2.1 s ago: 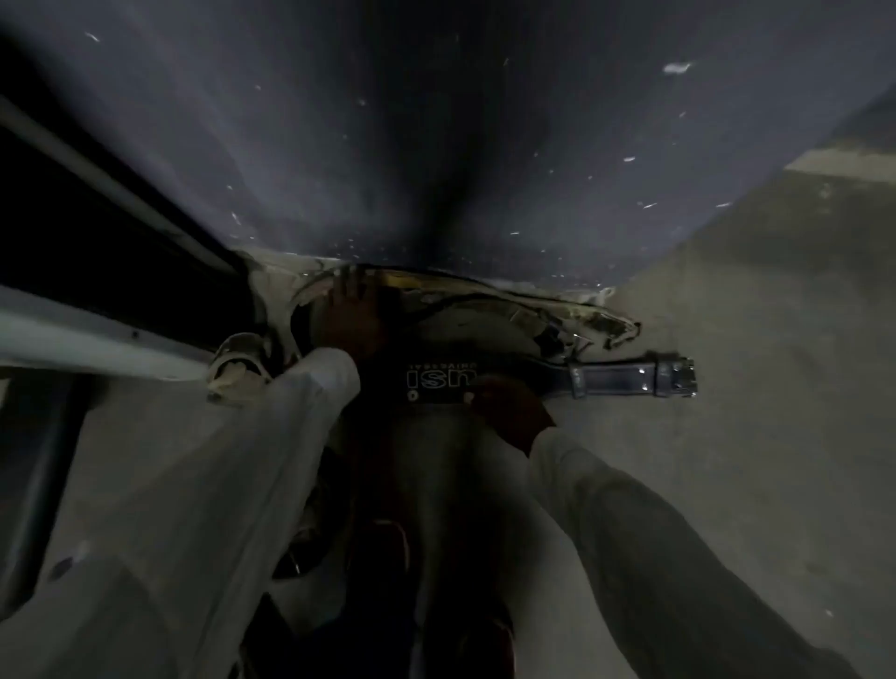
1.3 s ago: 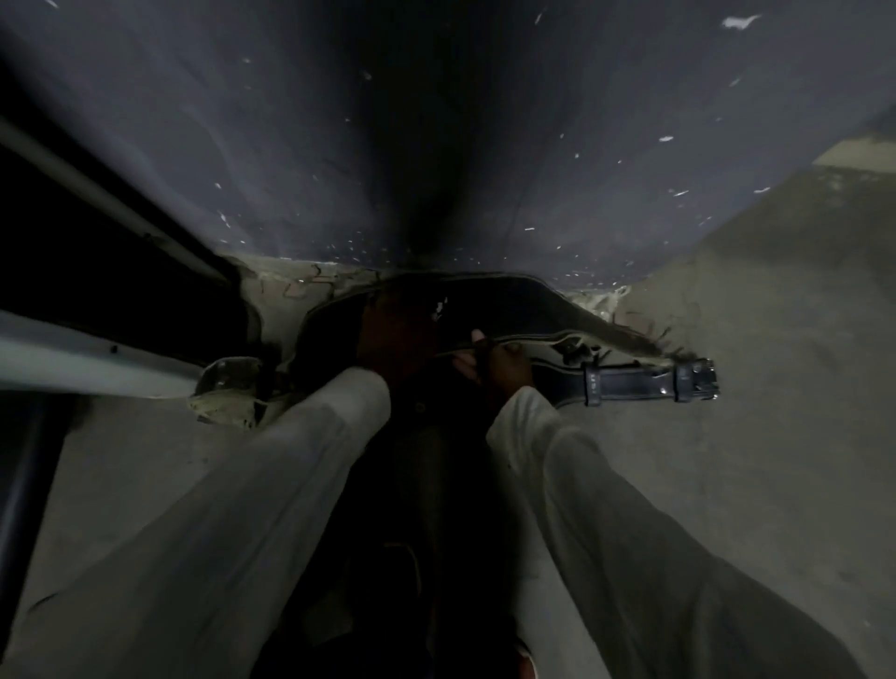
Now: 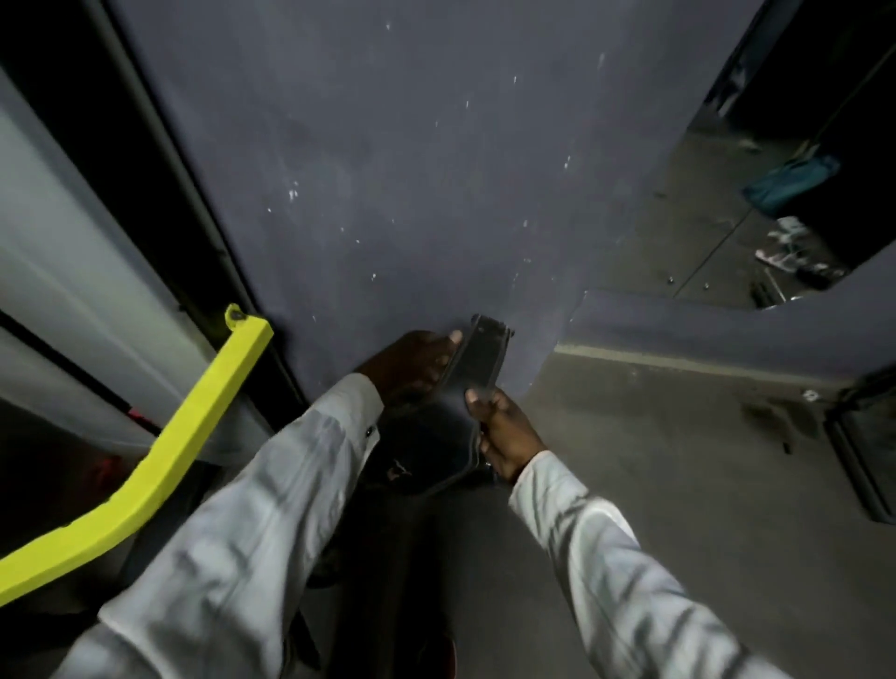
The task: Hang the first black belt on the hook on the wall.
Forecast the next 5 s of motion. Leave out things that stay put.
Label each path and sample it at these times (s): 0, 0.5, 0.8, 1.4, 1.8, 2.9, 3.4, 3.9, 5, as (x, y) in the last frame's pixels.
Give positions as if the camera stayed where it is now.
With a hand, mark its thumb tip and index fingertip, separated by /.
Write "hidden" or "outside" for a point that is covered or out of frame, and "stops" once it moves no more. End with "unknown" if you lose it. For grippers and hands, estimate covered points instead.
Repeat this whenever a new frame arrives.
wide black leather belt with red logo: (420, 448) (363, 551) (338, 598) outside (569, 609) (522, 420) (479, 396) hidden hidden
left hand: (458, 345)/(451, 362) (440, 321)/(442, 319) outside unknown
right hand: (464, 398)/(456, 389) (487, 307)/(481, 287) outside unknown

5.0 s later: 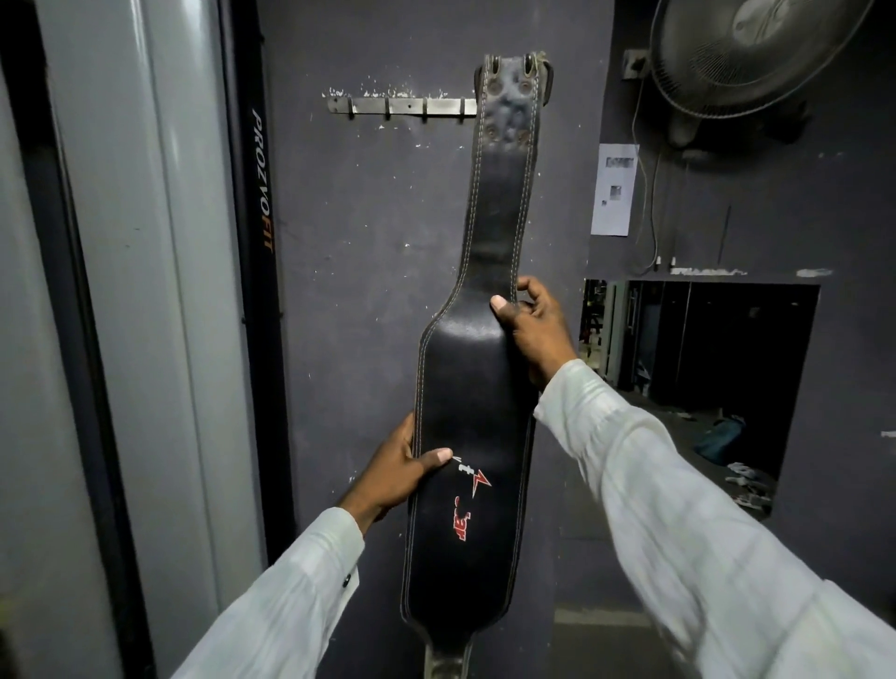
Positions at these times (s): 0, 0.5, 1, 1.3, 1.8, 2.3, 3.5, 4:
wide black leather belt with red logo: (470, 455) (461, 474) (458, 571) (452, 583) (445, 550) (467, 430) (485, 319) (484, 328)
left hand: (449, 454)/(445, 409) (433, 435)/(436, 420) (468, 362)/(470, 351) (446, 308)/(443, 327) (448, 343)/(430, 309) (482, 263)/(465, 227) (491, 148)/(489, 138) (480, 269)/(483, 256)
right hand: (494, 303)/(504, 292) (479, 324)/(488, 314) (488, 294)/(484, 291) (469, 354)/(474, 338) (469, 339)/(471, 319) (501, 260)/(520, 228) (506, 147)/(509, 134) (495, 272)/(496, 267)

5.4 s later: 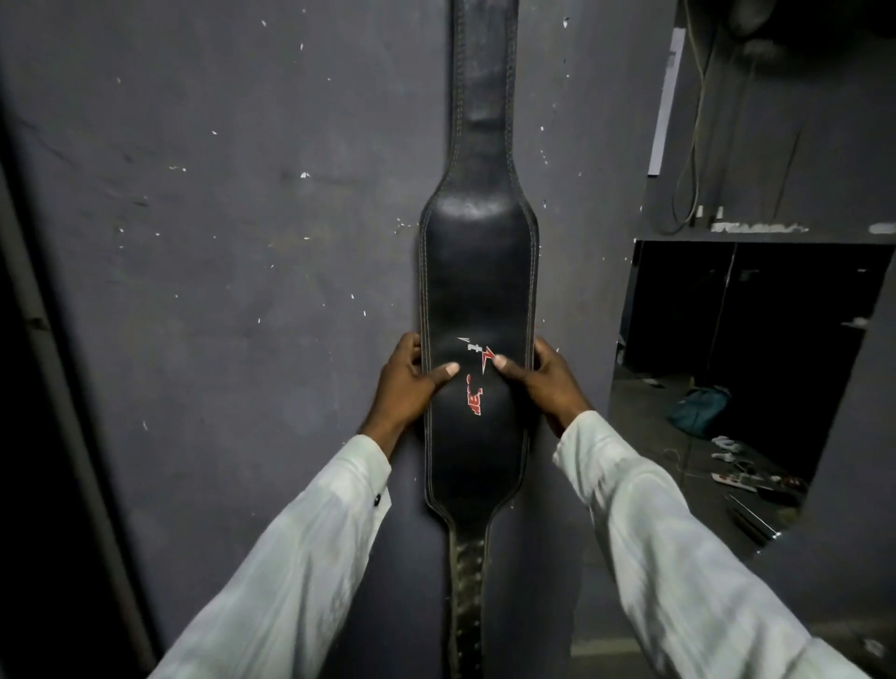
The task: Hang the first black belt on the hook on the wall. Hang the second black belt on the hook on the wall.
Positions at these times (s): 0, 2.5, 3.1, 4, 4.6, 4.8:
wide black leather belt with red logo: (477, 343) hidden hidden outside stops
left hand: (458, 368)/(444, 344) outside outside outside outside outside
right hand: (494, 365)/(502, 343) outside outside outside outside outside

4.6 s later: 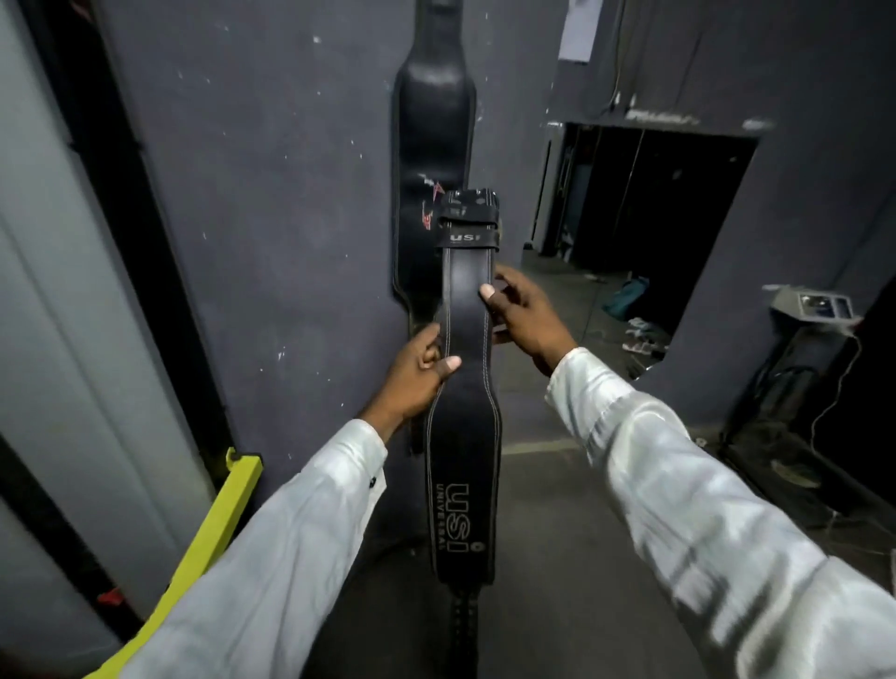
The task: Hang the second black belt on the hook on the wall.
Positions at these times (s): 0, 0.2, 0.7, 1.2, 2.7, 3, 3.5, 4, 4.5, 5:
black USI belt with loose strap loop: (462, 490) (477, 465) (504, 391) (517, 373) (510, 366) (507, 356) (506, 341) (502, 347) (497, 396) (499, 458)
left hand: (460, 362)/(455, 333) (475, 303)/(480, 269) (473, 206)/(458, 161) (461, 179)/(439, 131) (509, 299)/(511, 247) (508, 310)/(508, 270) (499, 326)/(496, 289) (482, 378)/(481, 349) (498, 72)/(506, 101) (500, 208)/(474, 171)
right hand: (483, 293)/(478, 279) (497, 276)/(502, 250) (504, 228)/(506, 205) (508, 275)/(507, 250) (538, 159)/(564, 92) (557, 117)/(590, 49) (566, 84)/(609, 6) (548, 97)/(579, 25) (509, 191)/(527, 125) (521, 195)/(514, 162)

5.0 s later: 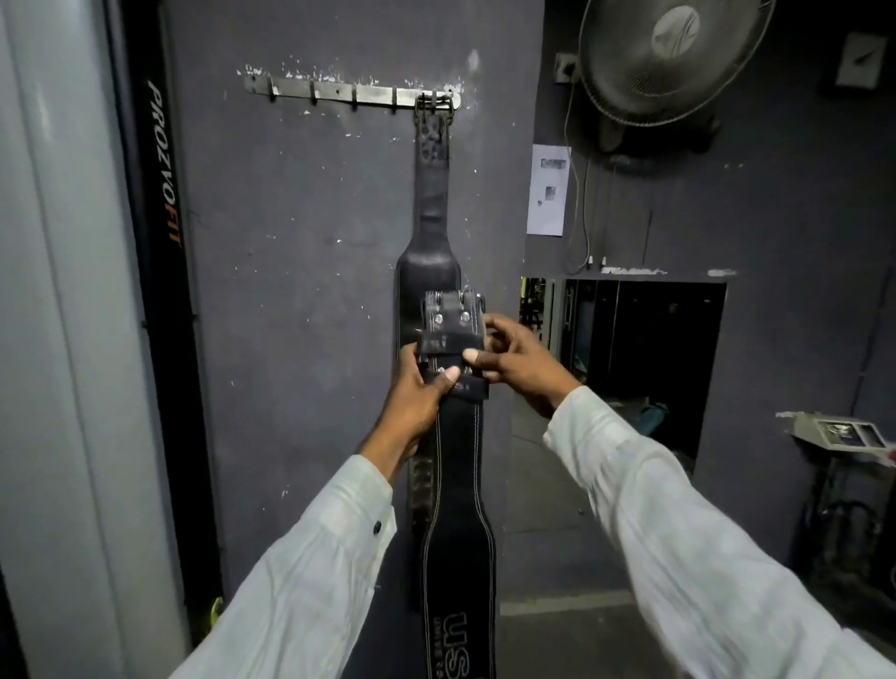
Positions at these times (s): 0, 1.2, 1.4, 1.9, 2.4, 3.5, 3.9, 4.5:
black USI belt with loose strap loop: (459, 609) (377, 511) (387, 453) (395, 345) (382, 314) (391, 335) (389, 338) (393, 343)
left hand: (456, 371)/(436, 343) (397, 347)/(375, 298) (403, 314)/(383, 266) (402, 196)/(390, 157) (387, 145)/(395, 134) (390, 229)/(373, 209) (381, 292)/(381, 280) (386, 337)/(385, 323)
right hand: (470, 362)/(466, 337) (405, 341)/(417, 295) (407, 308)/(421, 263) (401, 189)/(410, 149) (404, 139)/(399, 118) (397, 230)/(411, 211) (391, 286)/(395, 281) (398, 346)/(401, 328)

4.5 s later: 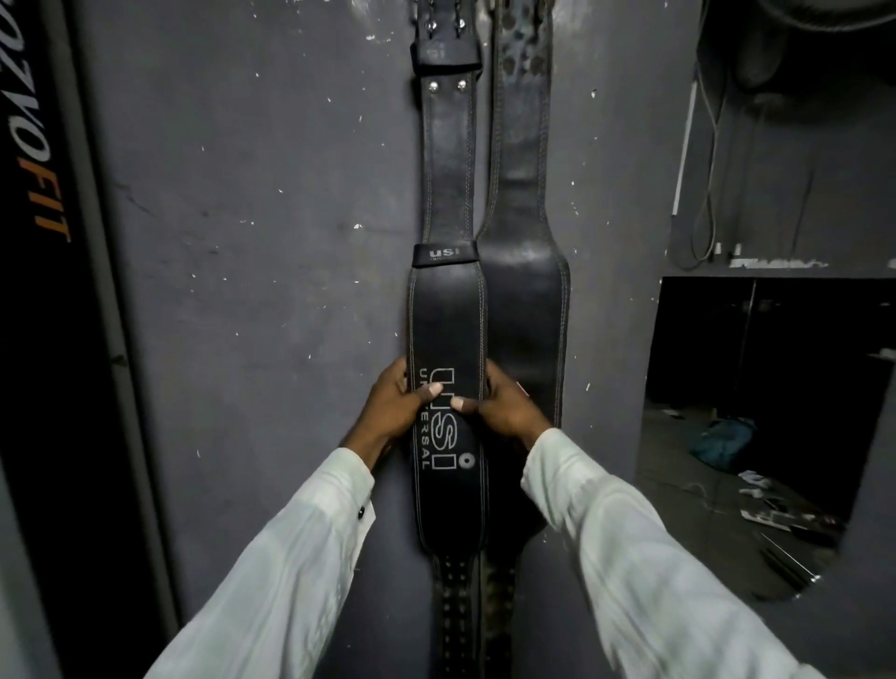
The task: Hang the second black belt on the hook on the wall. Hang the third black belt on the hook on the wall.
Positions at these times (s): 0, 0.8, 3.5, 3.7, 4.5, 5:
black USI belt with loose strap loop: (448, 399) (449, 407) hidden hidden (436, 510) (436, 510)
left hand: (437, 390)/(434, 365) (443, 468)/(437, 436) outside outside outside outside
right hand: (457, 405)/(460, 372) (452, 467)/(456, 428) outside outside outside outside

